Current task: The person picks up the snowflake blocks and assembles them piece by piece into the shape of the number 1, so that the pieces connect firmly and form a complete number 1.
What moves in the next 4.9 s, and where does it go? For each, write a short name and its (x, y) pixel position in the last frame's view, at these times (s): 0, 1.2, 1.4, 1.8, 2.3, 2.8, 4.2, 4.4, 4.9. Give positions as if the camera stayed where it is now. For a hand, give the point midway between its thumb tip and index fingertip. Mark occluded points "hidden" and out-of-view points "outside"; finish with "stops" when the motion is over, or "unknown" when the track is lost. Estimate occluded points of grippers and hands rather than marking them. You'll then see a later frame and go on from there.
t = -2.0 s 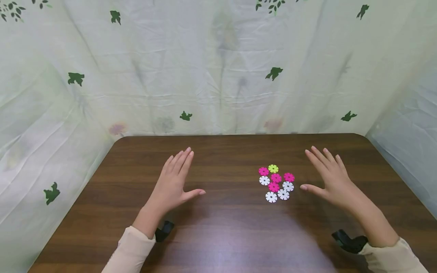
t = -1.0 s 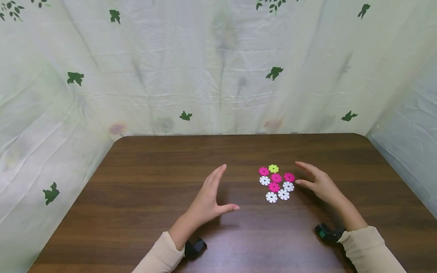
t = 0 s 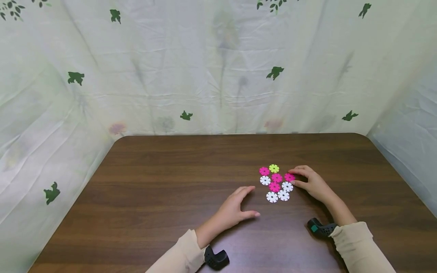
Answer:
white snowflake block: (272, 197) (272, 197) (272, 197) (272, 197) (266, 187) (256, 174) (251, 167) stops
pink snowflake block: (290, 177) (291, 177) (291, 177) (291, 177) (291, 176) (285, 170) (264, 164) stops
left hand: (251, 199) (265, 197) (267, 197) (267, 197) (261, 188) (250, 175) (246, 168) stops
right hand: (283, 177) (284, 177) (284, 177) (284, 176) (284, 175) (279, 170) (259, 166) stops

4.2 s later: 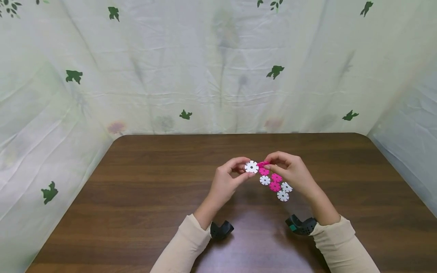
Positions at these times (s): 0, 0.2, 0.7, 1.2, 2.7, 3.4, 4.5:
white snowflake block: (251, 167) (252, 168) (253, 168) (250, 170) (242, 169) stops
pink snowflake block: (264, 164) (264, 164) (262, 165) (260, 168) (251, 167) stops
right hand: (259, 166) (258, 167) (257, 168) (255, 169) (280, 173) (280, 184) (281, 179)

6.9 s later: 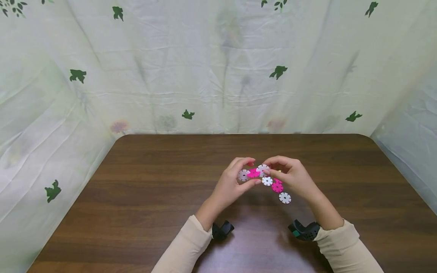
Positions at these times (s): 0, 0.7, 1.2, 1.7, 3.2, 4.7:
white snowflake block: (285, 198) (285, 198) (285, 198) (284, 198) (284, 180) (267, 172)
right hand: (258, 170) (254, 171) (267, 171) (274, 190) (278, 179) (262, 173)

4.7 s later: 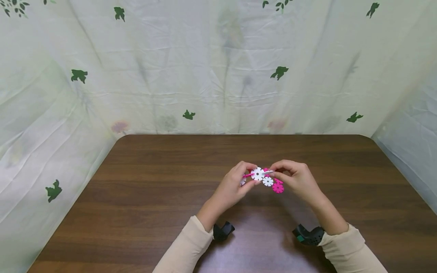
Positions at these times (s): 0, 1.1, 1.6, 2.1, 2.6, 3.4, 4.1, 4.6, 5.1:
pink snowflake block: (247, 175) (247, 175) (246, 180) (245, 185) (243, 183) (240, 181) (239, 180) stops
white snowflake block: (257, 174) (256, 175) (253, 178) (250, 181) (248, 179) (246, 177) stops
white snowflake block: (268, 172) (266, 172) (262, 177) (259, 179) (257, 177) (254, 175) stops
pink snowflake block: (278, 187) (278, 187) (278, 187) (278, 187) (278, 187) (278, 188) (279, 188) (277, 183) (272, 172)
right hand: (263, 174) (260, 173) (258, 175) (255, 176) (267, 171) (269, 186) (269, 188) (270, 182) (265, 174)

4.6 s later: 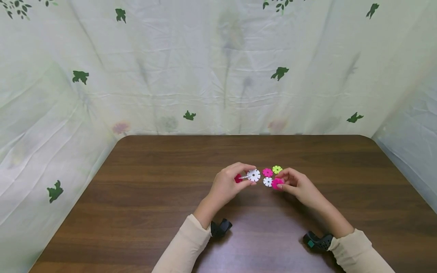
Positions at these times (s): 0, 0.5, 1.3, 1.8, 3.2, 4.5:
pink snowflake block: (278, 184) (273, 172) (266, 175) (263, 177) (259, 178) (253, 175)
right hand: (271, 182) (265, 174) (260, 176) (261, 178) (256, 178) (276, 176)

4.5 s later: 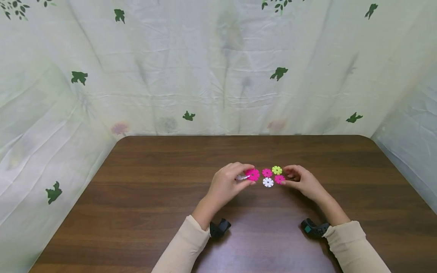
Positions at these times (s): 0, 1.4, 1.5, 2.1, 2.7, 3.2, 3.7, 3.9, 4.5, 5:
pink snowflake block: (279, 179) (276, 174) (275, 172) (269, 174) (268, 176) (268, 178) stops
right hand: (276, 176) (269, 172) (268, 172) (265, 176) stops

